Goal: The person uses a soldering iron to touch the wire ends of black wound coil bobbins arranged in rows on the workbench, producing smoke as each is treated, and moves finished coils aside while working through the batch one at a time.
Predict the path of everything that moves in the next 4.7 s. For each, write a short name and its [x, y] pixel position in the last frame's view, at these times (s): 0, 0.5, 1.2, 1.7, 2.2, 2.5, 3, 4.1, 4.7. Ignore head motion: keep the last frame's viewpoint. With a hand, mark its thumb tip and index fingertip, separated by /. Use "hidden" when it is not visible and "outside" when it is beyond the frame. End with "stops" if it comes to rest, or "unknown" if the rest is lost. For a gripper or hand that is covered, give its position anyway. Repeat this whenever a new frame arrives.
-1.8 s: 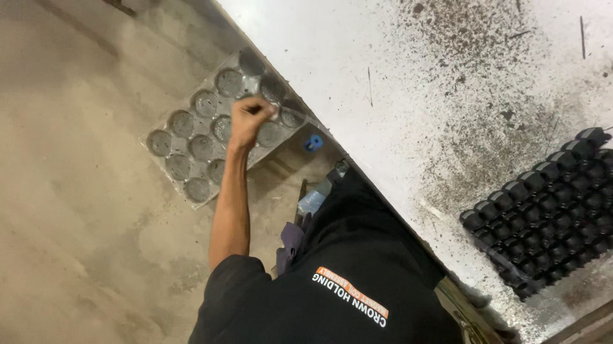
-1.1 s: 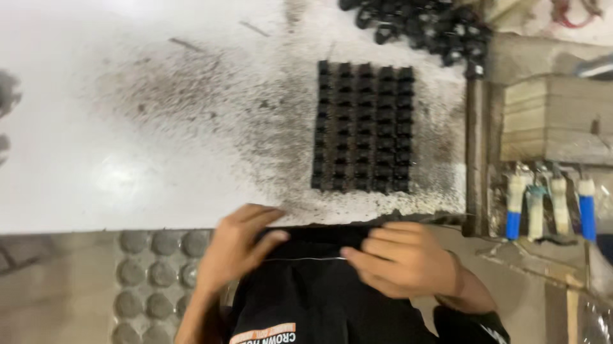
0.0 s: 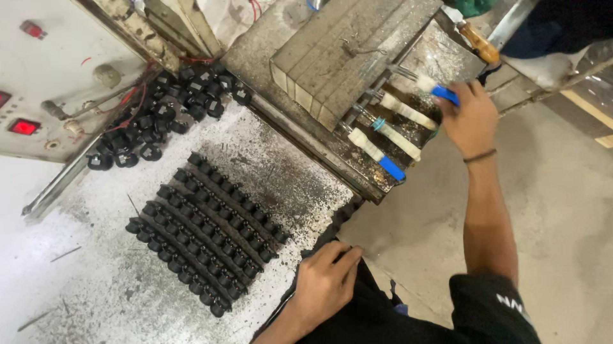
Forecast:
blue and white soldering iron: [434, 89] [355, 215] [408, 86] stops
blue and white soldering iron: [370, 149] [370, 149] [370, 149] [370, 149] [402, 200] [313, 210] [343, 175] [373, 235] [393, 218]
thin silver solder wire: [351, 250] [320, 243] [324, 254] [333, 258] [335, 245] [292, 230] [224, 265] [253, 234] [241, 256]
left hand: [354, 261]/[359, 250] [333, 243]/[338, 232] [324, 256]/[328, 247] [336, 260]/[338, 254] [340, 248]/[345, 241] [304, 226]/[308, 218] [213, 269]/[211, 258] [253, 249]/[251, 234] [242, 261]/[234, 252]
right hand: [438, 99]/[448, 91] [357, 223]/[366, 213] [390, 129]/[392, 115] [384, 124]/[386, 116] [386, 207]/[396, 195] [325, 257]/[328, 249] [332, 187]/[314, 176] [312, 232]/[317, 217] [345, 219]/[338, 212]

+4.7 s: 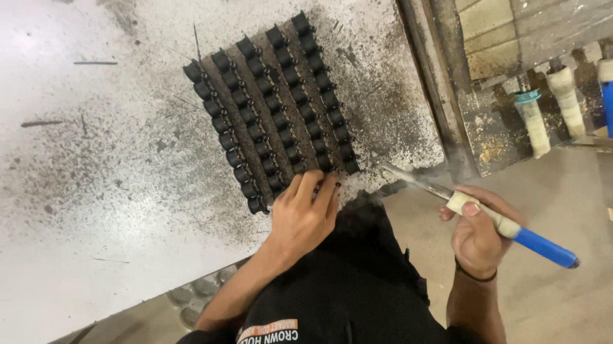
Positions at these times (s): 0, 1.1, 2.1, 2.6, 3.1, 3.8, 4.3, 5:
blue and white soldering iron: [498, 224] [444, 176] [445, 183] [440, 188] [441, 185] [450, 180] [441, 164] [451, 176]
left hand: [332, 189]/[331, 175] [358, 185]/[362, 171] [358, 193]/[362, 182] [349, 201]/[354, 188] [347, 197]/[351, 186] [356, 195]/[361, 185] [337, 172]/[352, 157] [336, 205]/[348, 194]
right hand: [470, 206]/[460, 192] [436, 156]/[442, 142] [438, 165]/[444, 148] [431, 167]/[435, 149] [433, 163]/[437, 145] [441, 160]/[445, 140] [432, 143]/[436, 128] [440, 155]/[443, 138]

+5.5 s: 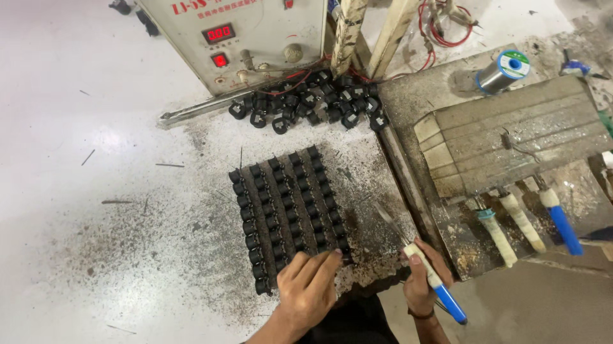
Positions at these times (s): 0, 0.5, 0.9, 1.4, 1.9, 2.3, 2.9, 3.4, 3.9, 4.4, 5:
blue and white soldering iron: [429, 274] [446, 295] [452, 322] [441, 311] [415, 321] [437, 288] [413, 289] [438, 272] [417, 264] [411, 260] [427, 241]
thin silver solder wire: hidden hidden [338, 254] [340, 252] hidden hidden hidden hidden hidden hidden [329, 198]
left hand: [328, 264]/[337, 250] [318, 259]/[326, 244] [325, 265]/[332, 249] [329, 265]/[333, 248] [337, 271]/[340, 251] [312, 248]/[314, 229] [334, 254]/[335, 238] [312, 227]/[314, 209] [323, 229]/[324, 216] [326, 231]/[328, 214] [319, 212]/[319, 201]
right hand: [417, 255]/[419, 241] [428, 282]/[423, 263] [426, 302]/[424, 286] [415, 291]/[417, 280] [386, 295]/[396, 278] [416, 274]/[422, 260] [382, 267]/[388, 251] [415, 259]/[427, 246] [386, 247]/[397, 236] [382, 244]/[389, 232] [404, 229]/[412, 221]

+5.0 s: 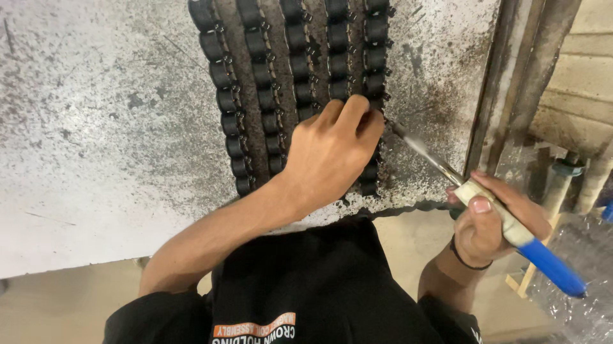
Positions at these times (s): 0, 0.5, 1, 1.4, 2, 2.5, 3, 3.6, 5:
blue and white soldering iron: [511, 229] [484, 248] [517, 207] [474, 231] [531, 175] [549, 184] [534, 141] [577, 136] [557, 122]
thin silver solder wire: [384, 119] [382, 106] [380, 91] [381, 77] [383, 55] [313, 128] [252, 190] hidden [202, 223]
left hand: [358, 137]/[366, 120] [364, 150]/[375, 130] [355, 103]/[369, 79] [365, 121]/[379, 98] [358, 68]/[371, 45] [356, 92]/[372, 70] [354, 48]/[366, 28] [346, 51]/[378, 25] [308, 12]/outside
right hand: [485, 204]/[492, 183] [452, 199]/[467, 178] [492, 179]/[487, 158] [445, 178]/[464, 153] [500, 144]/[493, 126] [495, 141]/[504, 116] [504, 104]/[508, 90] [538, 88]/[532, 67] [528, 72]/[528, 49]

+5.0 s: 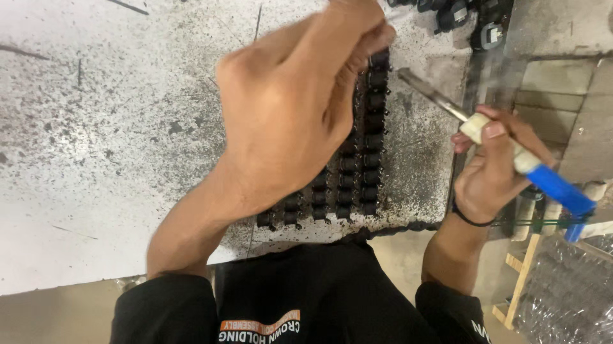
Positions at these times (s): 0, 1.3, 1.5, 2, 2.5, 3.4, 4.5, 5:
blue and white soldering iron: [517, 158] [472, 180] [469, 183] [451, 183] [461, 209] [434, 217] [468, 246] [455, 248]
thin silver solder wire: [253, 229] [244, 229] [252, 221] [260, 225] [249, 241] [254, 245] hidden [353, 164]
left hand: [345, 76]/[369, 62] [313, 103]/[329, 81] [327, 110]/[338, 90] [336, 115]/[348, 93] [326, 137]/[339, 116] [339, 143]/[354, 119] [330, 165]/[342, 150] [332, 178]/[345, 161]
right hand: [495, 123]/[494, 107] [448, 150]/[462, 135] [439, 152]/[451, 140] [414, 152]/[432, 134] [431, 181]/[437, 165] [400, 182]/[421, 168] [422, 209]/[438, 189] [423, 222]/[434, 205]

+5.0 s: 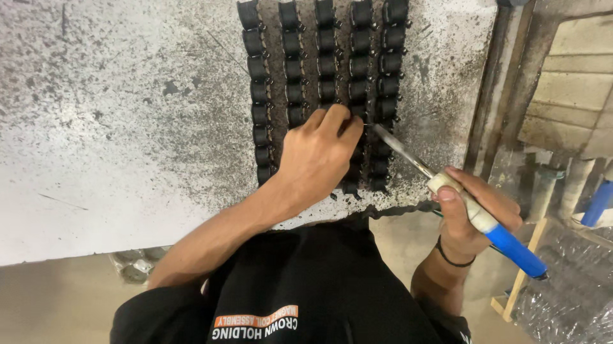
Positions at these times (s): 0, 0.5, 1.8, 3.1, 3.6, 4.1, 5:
blue and white soldering iron: [477, 216] [496, 235] [461, 267] [449, 273] [457, 283] [439, 294] [433, 308]
thin silver solder wire: [366, 125] hidden [355, 168] hidden [354, 187] [354, 194] [353, 206]
left hand: [342, 142]/[357, 121] [349, 144]/[362, 126] [333, 189]/[350, 160] [348, 191]/[359, 170] [333, 202]/[346, 182] [347, 210]/[360, 189] [336, 223]/[345, 208]
right hand: [442, 188]/[453, 172] [449, 198]/[468, 172] [438, 241]/[444, 223] [418, 242]/[437, 224] [434, 259]/[442, 239] [406, 254]/[423, 237] [404, 273]/[418, 256]

